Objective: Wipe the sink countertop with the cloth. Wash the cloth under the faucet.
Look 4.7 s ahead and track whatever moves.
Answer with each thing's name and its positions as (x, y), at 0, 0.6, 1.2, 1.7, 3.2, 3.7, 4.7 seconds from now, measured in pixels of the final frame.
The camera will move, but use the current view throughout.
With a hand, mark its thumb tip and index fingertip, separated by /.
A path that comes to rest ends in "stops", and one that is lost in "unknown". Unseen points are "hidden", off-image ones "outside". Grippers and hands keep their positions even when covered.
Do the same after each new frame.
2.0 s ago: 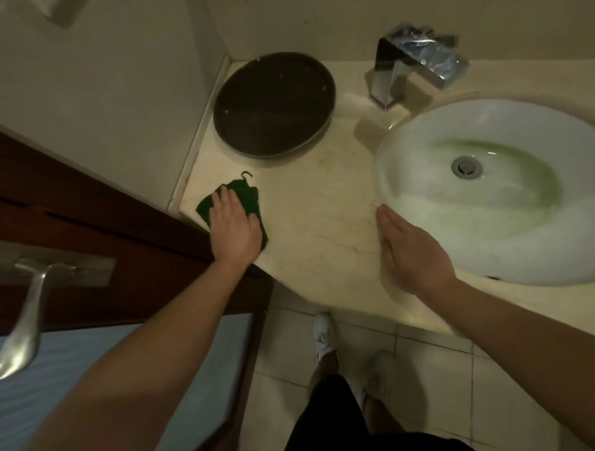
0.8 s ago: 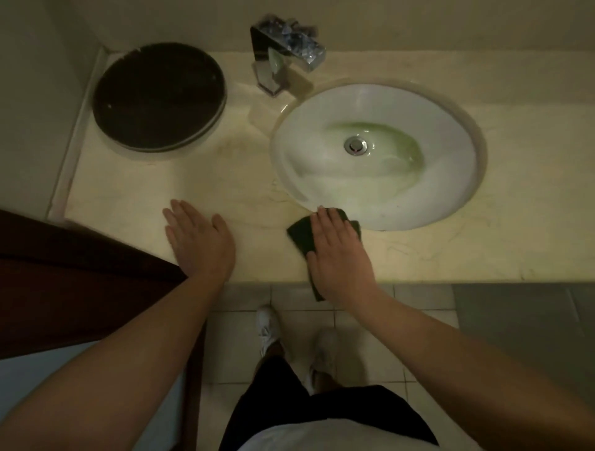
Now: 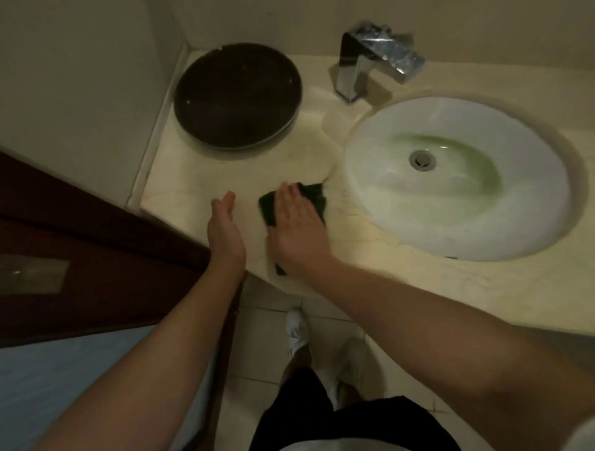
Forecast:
dark green cloth: (292, 212) (334, 222) (332, 161) (379, 164) (409, 126) (407, 127) (405, 120)
left hand: (217, 202)/(231, 197) (214, 194)/(214, 184) (261, 188)/(242, 166) (365, 151)/(368, 157) (397, 88)/(407, 86) (391, 79)/(396, 88) (378, 74)/(403, 72)
right hand: (274, 225)/(284, 190) (318, 225)/(336, 192) (335, 157)/(343, 141) (387, 132)/(381, 136) (432, 118)/(436, 135) (404, 32)/(399, 34) (420, 99)/(403, 109)

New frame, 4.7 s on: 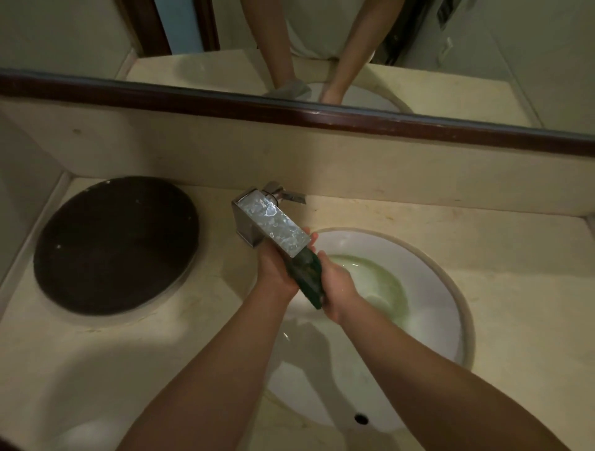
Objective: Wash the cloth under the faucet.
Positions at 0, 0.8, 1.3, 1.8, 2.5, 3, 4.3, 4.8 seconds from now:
dark green cloth: (307, 274) (307, 266) (319, 264) (319, 274) (314, 271) (311, 279) (310, 272) (303, 265)
left hand: (277, 226)/(299, 231) (284, 240)/(291, 240) (275, 237)/(279, 228) (310, 258)/(304, 249) (266, 245)/(276, 244) (288, 246)/(294, 236) (288, 254)/(299, 240) (283, 240)/(292, 241)
right hand: (321, 251)/(305, 260) (333, 247)/(318, 250) (342, 250)/(342, 257) (317, 246)/(312, 252) (348, 260)/(356, 265) (325, 260)/(316, 244) (323, 262)/(308, 265) (305, 252)/(297, 253)

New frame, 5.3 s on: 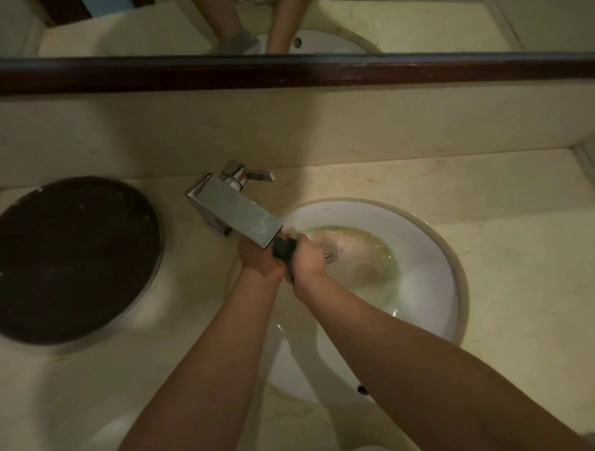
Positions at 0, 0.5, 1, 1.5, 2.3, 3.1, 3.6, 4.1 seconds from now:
dark green cloth: (284, 251) (290, 268) (285, 252) (289, 251) (280, 260) (284, 259) stops
left hand: (263, 222)/(268, 227) (291, 225)/(279, 227) (256, 213)/(267, 216) (271, 221)/(276, 234) (272, 232)/(269, 227) unknown
right hand: (297, 239)/(287, 242) (300, 239)/(285, 245) (296, 224)/(283, 233) (291, 239)/(283, 241) (288, 238)/(271, 241) unknown

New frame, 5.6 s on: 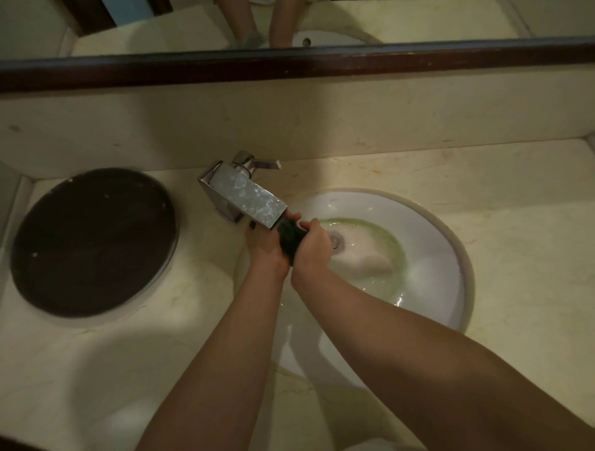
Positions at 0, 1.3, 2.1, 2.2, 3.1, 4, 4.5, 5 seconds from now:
dark green cloth: (290, 238) (300, 236) (290, 246) (293, 253) (406, 254) (400, 233) (474, 249) (394, 249)
left hand: (282, 212)/(286, 214) (267, 205)/(281, 211) (261, 213)/(273, 217) (265, 219)/(271, 229) (377, 192)/(392, 220) (383, 216)/(358, 197) (444, 193)/(461, 198) (379, 247)/(374, 260)
right hand: (309, 223)/(295, 224) (303, 138)/(283, 160) (288, 148)/(269, 167) (314, 163)/(292, 179) (408, 288)/(399, 285) (402, 266)/(428, 258) (478, 304)/(501, 271) (403, 258)/(421, 263)

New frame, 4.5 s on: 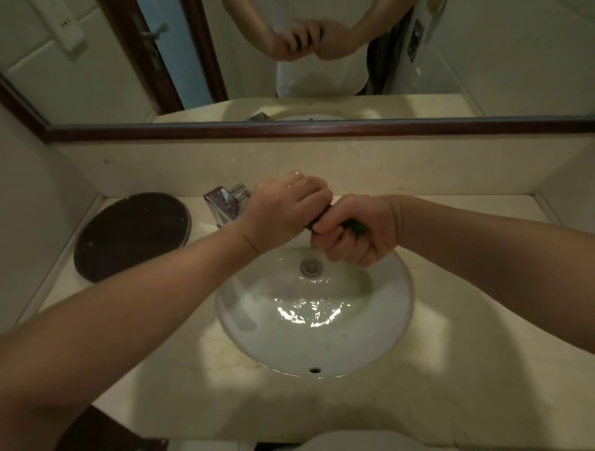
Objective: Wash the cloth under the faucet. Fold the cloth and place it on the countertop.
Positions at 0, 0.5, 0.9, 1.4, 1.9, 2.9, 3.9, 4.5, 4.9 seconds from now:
dark green cloth: (325, 219) (307, 236) (305, 264) (315, 278) (311, 279) (189, 269) (84, 259) (70, 244) (81, 329)
left hand: (319, 192)/(324, 194) (299, 235)/(292, 241) (307, 287)/(299, 289) (321, 296)/(310, 290) (311, 290)/(306, 275) (177, 223)/(184, 216) outside outside outside
right hand: (309, 239)/(336, 230) (316, 245)/(324, 247) (309, 263)/(309, 258) (326, 282)/(321, 272) (301, 240)/(313, 271) (179, 207)/(174, 218) (166, 241)/(187, 247) (166, 181)/(176, 188) (175, 327)/(172, 325)

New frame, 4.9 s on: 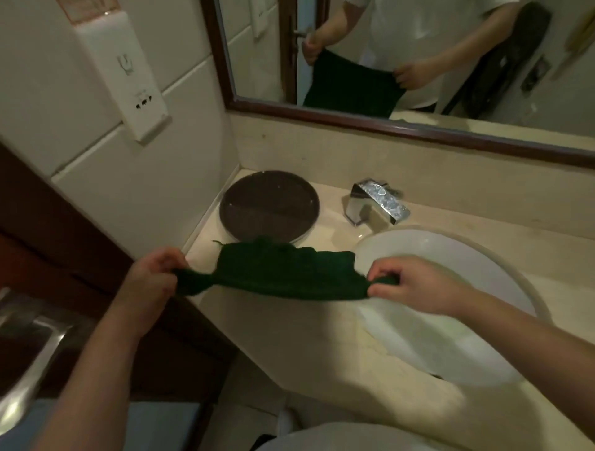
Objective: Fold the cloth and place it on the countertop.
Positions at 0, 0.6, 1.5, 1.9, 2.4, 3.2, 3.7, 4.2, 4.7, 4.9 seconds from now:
dark green cloth: (286, 272) (285, 290) (287, 290) (261, 288) (250, 292) (244, 295) (245, 294) (246, 300) (236, 296) (230, 296)
left hand: (177, 289)/(184, 271) (207, 268)/(213, 259) (361, 298)/(357, 300) (259, 292)/(260, 288) (227, 305)/(223, 317) (222, 321)/(219, 320) (222, 314)/(211, 323) (216, 325)/(205, 316) (254, 315)/(254, 317) (214, 309)/(213, 305)
right hand: (365, 293)/(371, 290) (342, 260)/(347, 268) (344, 257)/(346, 267) (273, 241)/(279, 246) (245, 252)/(247, 256) (245, 265)/(246, 267) (267, 267)/(280, 266) (272, 314)/(280, 294) (280, 278)/(276, 275) (235, 265)/(232, 264)

